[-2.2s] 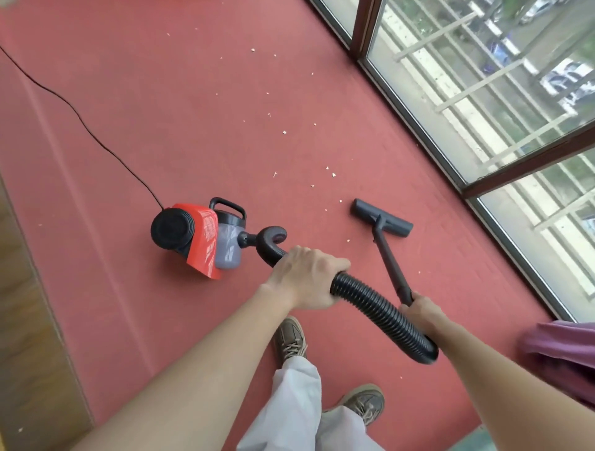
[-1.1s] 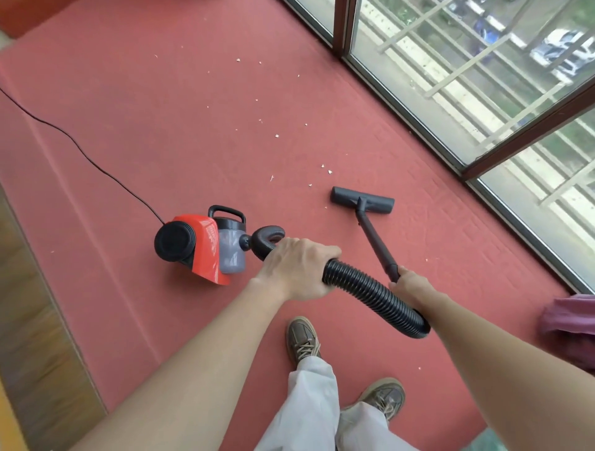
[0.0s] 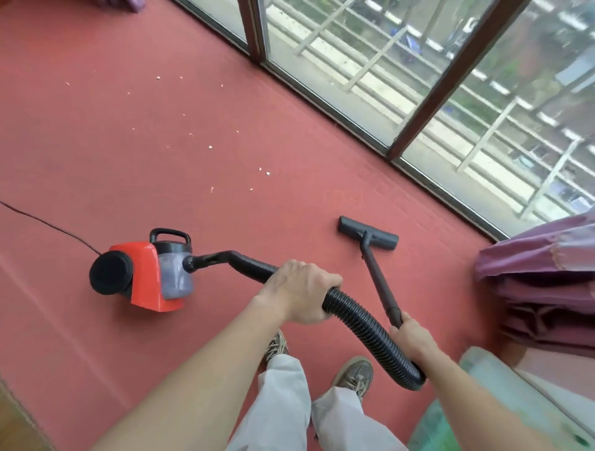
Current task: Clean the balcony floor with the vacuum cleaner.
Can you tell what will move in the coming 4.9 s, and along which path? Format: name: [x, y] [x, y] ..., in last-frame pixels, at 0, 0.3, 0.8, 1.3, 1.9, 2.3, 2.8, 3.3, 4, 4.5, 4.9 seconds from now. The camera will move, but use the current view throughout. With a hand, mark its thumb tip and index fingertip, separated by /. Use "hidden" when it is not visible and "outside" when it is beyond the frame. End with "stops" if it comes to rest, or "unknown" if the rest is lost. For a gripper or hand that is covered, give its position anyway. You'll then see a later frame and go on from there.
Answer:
black ribbed vacuum hose: [335, 300] [356, 324] [290, 270] [190, 248] [200, 208] [202, 218] [147, 196] [136, 145] [142, 109] [149, 103] [139, 85]
black vacuum wand with floor nozzle: [377, 274] [387, 314] [324, 250] [261, 211] [252, 184] [255, 210] [206, 169] [217, 163] [206, 108] [198, 121] [188, 107]
left hand: [330, 304]/[328, 293] [353, 328]/[349, 314] [286, 274]/[280, 264] [186, 250]/[183, 243] [199, 211]/[190, 209] [202, 220]/[190, 218] [150, 200]/[140, 200] [138, 149]/[124, 143] [143, 115]/[132, 109] [154, 109]/[139, 103] [143, 90]/[130, 87]
right hand: [393, 328]/[393, 321] [401, 380]/[397, 368] [349, 297]/[350, 286] [286, 246]/[290, 237] [287, 205]/[286, 200] [296, 233]/[291, 224] [240, 182]/[240, 182] [246, 181]/[248, 177] [236, 121]/[238, 117] [235, 130]/[234, 129] [219, 115]/[221, 115]

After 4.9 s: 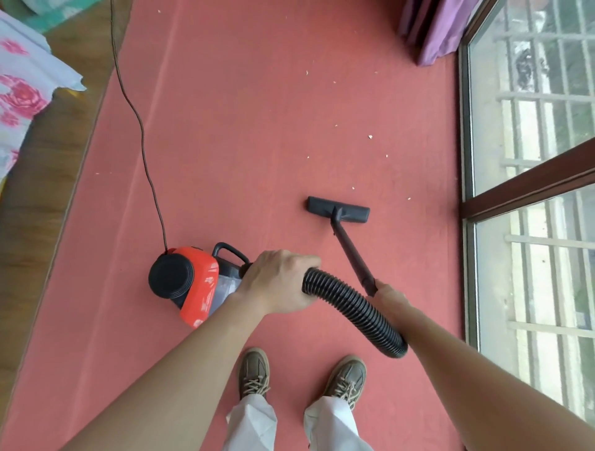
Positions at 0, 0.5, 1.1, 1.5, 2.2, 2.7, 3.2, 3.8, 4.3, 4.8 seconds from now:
black ribbed vacuum hose: [315, 282] [327, 265] [296, 254] [292, 214] [395, 229] [313, 204] [268, 173] [380, 130] [392, 152] [385, 122]
black vacuum wand with floor nozzle: [351, 251] [355, 242] [333, 244] [340, 200] [431, 230] [322, 204] [304, 170] [411, 138] [404, 174] [394, 148]
left hand: [314, 287]/[305, 279] [324, 272]/[319, 261] [293, 258]/[286, 246] [289, 221]/[282, 211] [390, 230]/[385, 221] [308, 211]/[305, 197] [264, 178]/[258, 170] [376, 133]/[373, 126] [387, 152]/[381, 146] [381, 127]/[377, 119]
right hand: [363, 298]/[368, 287] [372, 291]/[372, 279] [356, 299]/[350, 285] [352, 240]/[352, 234] [431, 275]/[431, 273] [344, 248]/[345, 241] [326, 205]/[326, 197] [427, 171]/[429, 167] [425, 218]/[420, 209] [420, 183]/[416, 179]

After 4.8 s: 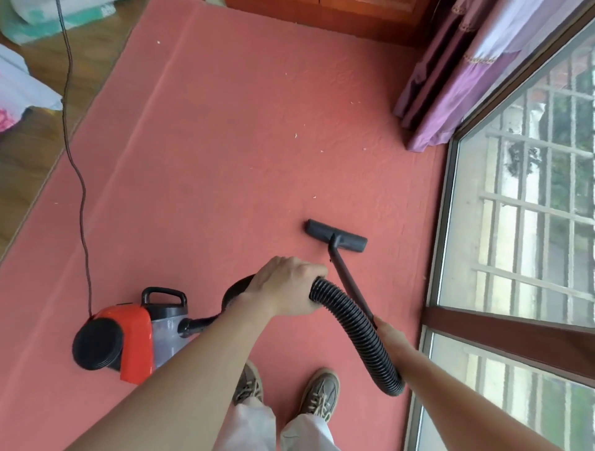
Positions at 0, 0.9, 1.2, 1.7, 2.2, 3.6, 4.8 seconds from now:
black ribbed vacuum hose: [322, 291] [289, 265] [321, 369] [308, 341] [312, 266] [276, 105] [371, 64]
black vacuum wand with floor nozzle: [347, 277] [341, 243] [353, 334] [358, 314] [341, 265] [313, 130] [385, 110]
left hand: [317, 293]/[312, 287] [285, 271]/[280, 263] [319, 370]/[313, 359] [303, 346]/[298, 341] [305, 270]/[304, 262] [276, 112]/[270, 103] [370, 68]/[366, 62]
right hand: [364, 331]/[364, 316] [356, 288]/[358, 276] [369, 410]/[368, 387] [355, 374]/[357, 361] [353, 315]/[352, 307] [328, 159]/[328, 160] [403, 140]/[402, 144]

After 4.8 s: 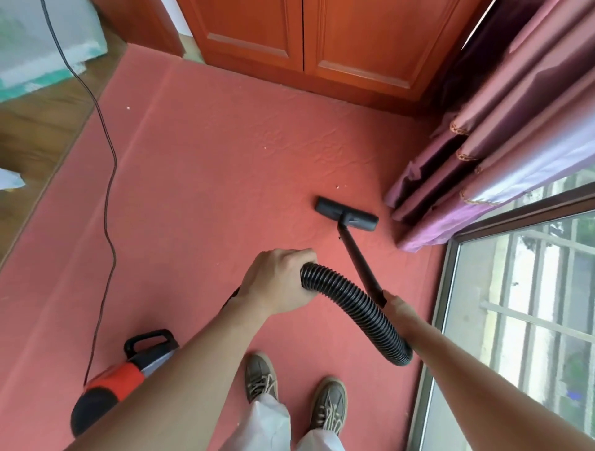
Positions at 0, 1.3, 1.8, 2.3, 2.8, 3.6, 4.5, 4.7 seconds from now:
black ribbed vacuum hose: [312, 277] [197, 149] [189, 125] [124, 113] [41, 105] [68, 97] [177, 115] [214, 132]
black vacuum wand with floor nozzle: [356, 255] [277, 141] [265, 136] [205, 128] [123, 109] [147, 84] [252, 111] [297, 127]
left hand: [311, 282]/[305, 276] [183, 130]/[181, 128] [171, 103]/[168, 100] [92, 96]/[83, 87] outside [30, 72]/[23, 68] [156, 96]/[149, 89] [198, 112]/[194, 108]
right hand: [372, 308]/[374, 302] [282, 154]/[288, 153] [272, 138]/[277, 142] [204, 125]/[211, 127] [116, 91]/[122, 93] [135, 72]/[143, 71] [249, 114]/[257, 111] [295, 135]/[303, 133]

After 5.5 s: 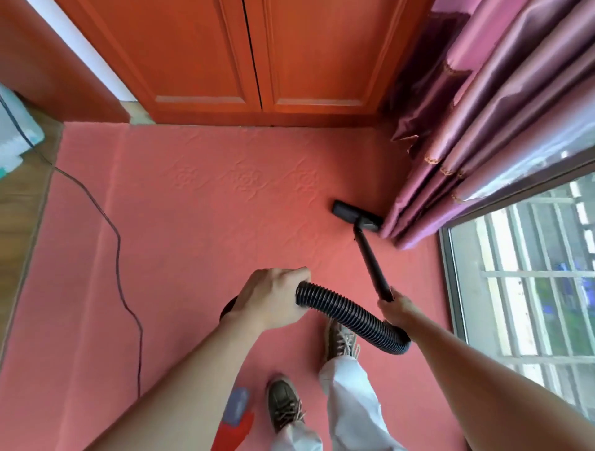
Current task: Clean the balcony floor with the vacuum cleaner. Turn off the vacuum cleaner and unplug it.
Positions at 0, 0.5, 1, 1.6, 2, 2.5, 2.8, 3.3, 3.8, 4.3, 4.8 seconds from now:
red and black canister vacuum cleaner: [232, 421] [232, 421] [232, 421] [232, 421] [232, 421] [232, 421] [232, 421] [230, 386] [200, 400] [204, 389] [205, 393]
black ribbed vacuum hose: [308, 295] [317, 412] outside [341, 421] [294, 411] outside stops
black vacuum wand with floor nozzle: [369, 258] [375, 293] [404, 335] [374, 322] stops
left hand: [305, 298]/[297, 291] [320, 418]/[309, 410] outside [353, 424]/[357, 408] [314, 430]/[325, 412] outside outside [199, 435]/[183, 410] [173, 441]/[140, 429] [146, 412]/[148, 407] [152, 399]/[135, 404]
right hand: [382, 303]/[383, 289] [391, 356]/[389, 361] outside/[451, 433] [403, 410]/[406, 390] [295, 385]/[291, 369] [253, 434]/[248, 414] [205, 431]/[203, 413] [197, 384]/[205, 375] [167, 402]/[176, 390] [172, 420]/[182, 408] [157, 397]/[178, 396]

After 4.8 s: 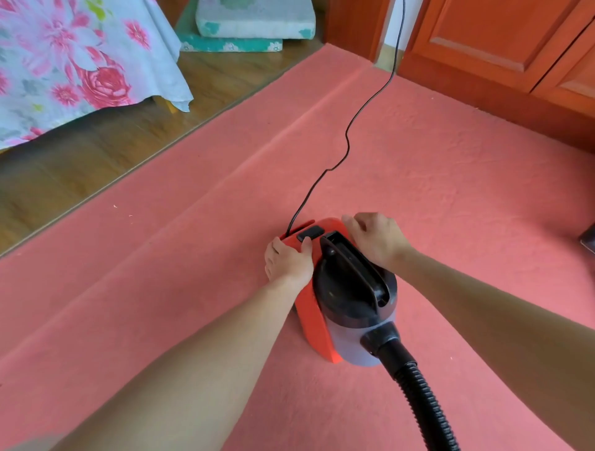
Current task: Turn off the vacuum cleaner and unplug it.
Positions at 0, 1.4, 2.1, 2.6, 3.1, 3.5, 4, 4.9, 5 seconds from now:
left hand: [305, 237]/[272, 237] [291, 252]/[279, 251] unknown
right hand: [343, 217]/[360, 239] [357, 234]/[366, 242] unknown

